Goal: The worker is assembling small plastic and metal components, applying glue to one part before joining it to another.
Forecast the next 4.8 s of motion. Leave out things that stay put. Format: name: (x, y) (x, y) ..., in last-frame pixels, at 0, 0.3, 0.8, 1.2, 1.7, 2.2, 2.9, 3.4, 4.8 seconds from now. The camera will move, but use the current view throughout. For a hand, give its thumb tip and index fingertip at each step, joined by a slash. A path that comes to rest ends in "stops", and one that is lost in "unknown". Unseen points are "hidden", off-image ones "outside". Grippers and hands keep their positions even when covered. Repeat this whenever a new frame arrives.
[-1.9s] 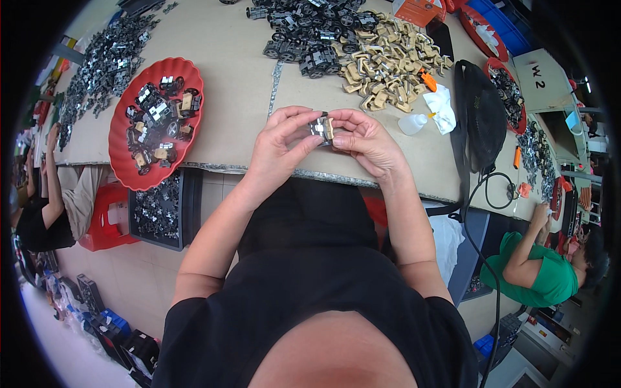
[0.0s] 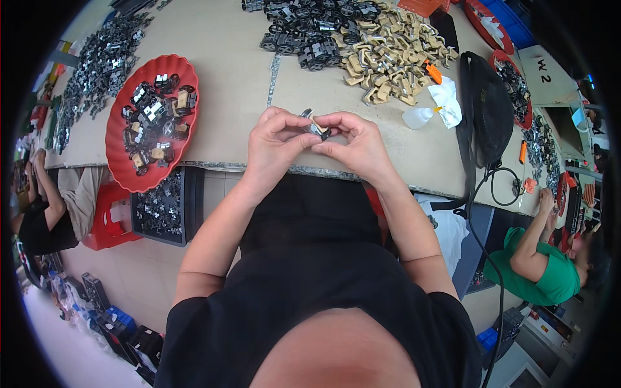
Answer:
black and silver toy chassis: (313, 127) (315, 131) (314, 133) (316, 131) (316, 131) (319, 133) (321, 108) stops
tan and chrome toy seat: (318, 125) (322, 129) (318, 127) (318, 126) (317, 127) (319, 129) (328, 114) stops
left hand: (314, 138)/(311, 122) (307, 138)/(308, 116) (307, 138)/(308, 122) (310, 137)/(311, 123) (309, 138)/(311, 124) (310, 142)/(313, 126) (308, 132)/(318, 121) (319, 125)/(318, 103) (324, 117)/(320, 102)
right hand: (315, 149)/(315, 122) (324, 150)/(319, 128) (326, 144)/(323, 128) (325, 142)/(323, 126) (324, 141)/(324, 126) (326, 142)/(326, 128) (328, 120)/(324, 102) stops

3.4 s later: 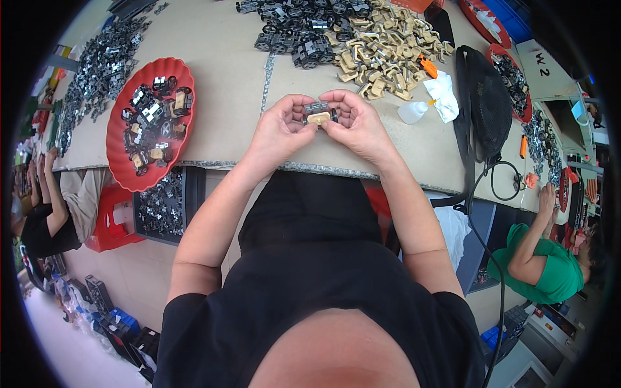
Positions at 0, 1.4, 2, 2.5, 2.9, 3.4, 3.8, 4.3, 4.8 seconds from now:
black and silver toy chassis: (317, 110) (318, 106) (165, 99) hidden hidden hidden hidden hidden hidden
white glue bottle with yellow nozzle: (412, 112) (412, 112) (412, 112) (412, 112) (412, 108) (399, 111) (388, 117) (378, 120) (376, 121)
tan and chrome toy seat: hidden hidden hidden hidden (337, 92) (326, 107) (330, 112) stops
left hand: (314, 125)/(313, 104) (318, 117)/(314, 103) (175, 107)/(162, 98) (336, 89)/(339, 75) (330, 93)/(331, 91) (323, 112)/(327, 98) (327, 117)/(331, 102) stops
right hand: (324, 124)/(321, 100) (325, 120)/(322, 101) (319, 120)/(318, 100) (392, 116)/(406, 108) (406, 111)/(418, 100) (402, 111)/(402, 101) (385, 114)/(387, 105) (370, 120)/(378, 111) (366, 121)/(377, 112)

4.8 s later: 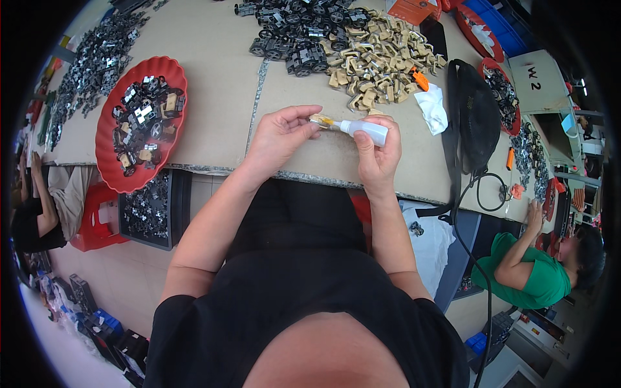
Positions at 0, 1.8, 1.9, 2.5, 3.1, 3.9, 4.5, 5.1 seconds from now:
white glue bottle with yellow nozzle: (366, 131) (372, 134) (372, 135) (386, 126) (404, 126) stops
tan and chrome toy seat: (321, 120) (318, 123) (318, 124) (317, 119) (326, 122) (361, 127) stops
black and silver toy chassis: hidden hidden hidden hidden hidden hidden (272, 65) (309, 134)
gray toy chassis with black wheels: hidden hidden hidden hidden hidden hidden (278, 76) (291, 92)
dark toy chassis with black wheels: hidden hidden hidden hidden hidden (312, 56) (302, 70) (302, 69)
left hand: (317, 126)/(321, 109) (313, 127)/(318, 112) (313, 127)/(318, 113) (314, 124)/(318, 108) (319, 125)/(325, 112) (311, 64)/(313, 35) (293, 83)/(284, 53) (325, 146)/(312, 110)
right hand: (355, 132)/(367, 122) (359, 134)/(370, 126) (360, 134)/(371, 126) (375, 126)/(383, 117) (393, 128)/(408, 119) (378, 129)/(352, 120) stops

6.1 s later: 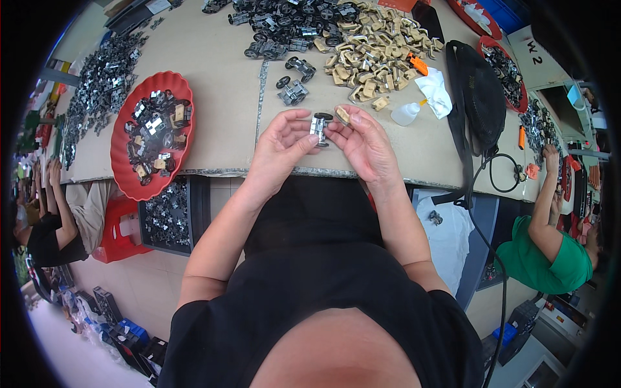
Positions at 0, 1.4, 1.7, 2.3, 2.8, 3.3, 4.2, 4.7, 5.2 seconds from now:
tan and chrome toy seat: (343, 115) (328, 122) (328, 122) (328, 123) (327, 125) (331, 125) (332, 125) (319, 130) (312, 133)
black and silver toy chassis: (319, 129) (320, 124) (320, 123) (322, 126) (322, 127) (327, 127) (327, 127) (315, 131) (308, 137)
left hand: (312, 132)/(313, 116) (318, 135)/(317, 110) (318, 134)/(317, 111) (319, 135)/(319, 111) (319, 137)/(319, 111) (324, 138)/(326, 111) (324, 135)/(327, 111) (316, 142)/(313, 115) (315, 152)/(302, 121)
right hand: (355, 115)/(342, 107) (338, 127)/(331, 111) (337, 124)/(332, 112) (335, 127)/(332, 114) (335, 130)/(332, 116) (339, 130)/(337, 113) (342, 127)/(335, 113) (326, 132)/(322, 113) (321, 152)/(314, 132)

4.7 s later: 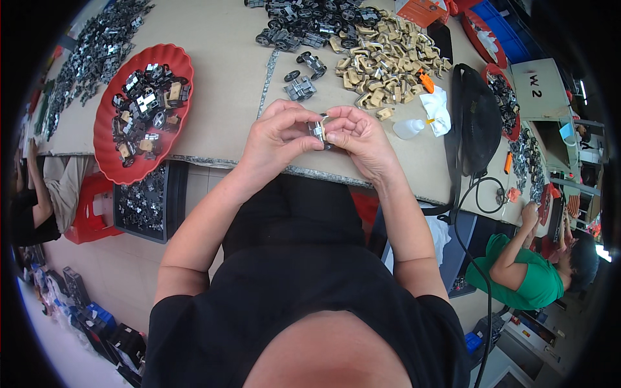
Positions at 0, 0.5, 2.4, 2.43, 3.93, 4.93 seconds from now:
black and silver toy chassis: (318, 132) (309, 136) (316, 139) (316, 139) (322, 117) (325, 114)
left hand: (319, 143)/(321, 116) (315, 153)/(306, 119) (310, 147)/(313, 130) (310, 148)/(313, 130) (320, 131)/(319, 108) (326, 128)/(322, 106)
right hand: (330, 135)/(327, 114) (321, 154)/(317, 132) (326, 150)/(325, 134) (326, 151)/(325, 134) (328, 132)/(326, 108) (331, 125)/(328, 100)

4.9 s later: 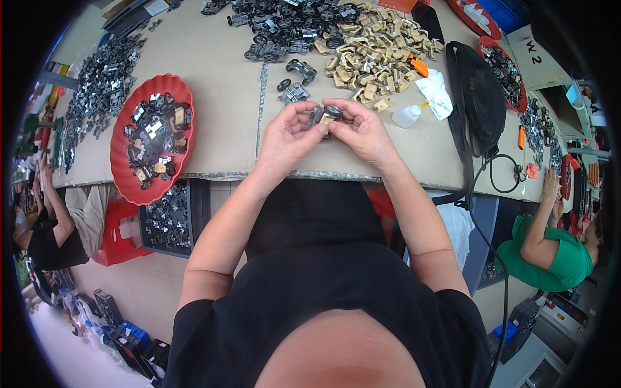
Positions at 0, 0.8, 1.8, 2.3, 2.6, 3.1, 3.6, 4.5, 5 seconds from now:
white glue bottle with yellow nozzle: (407, 115) (407, 115) (405, 114) (413, 119) (400, 120) (389, 110) (376, 121) (371, 123) (371, 124)
tan and chrome toy seat: (327, 122) (299, 123) (145, 108) stops
black and silver toy chassis: (323, 115) (298, 111) (149, 110) stops
tan and chrome toy seat: hidden hidden (342, 100) (333, 94) (328, 91) (322, 118) (325, 120) stops
left hand: (324, 128)/(318, 109) (288, 122)/(278, 105) (340, 110)/(332, 104) (335, 102)/(339, 85) (327, 96)/(329, 83) (321, 122)/(322, 110) (321, 125)/(325, 109) unknown
right hand: (330, 125)/(323, 102) (326, 128)/(324, 103) (399, 119)/(412, 106) (416, 117)/(415, 104) (405, 119)/(402, 106) (390, 109)/(388, 98) (370, 122)/(373, 109) (362, 124)/(369, 113) (362, 127)/(369, 115)

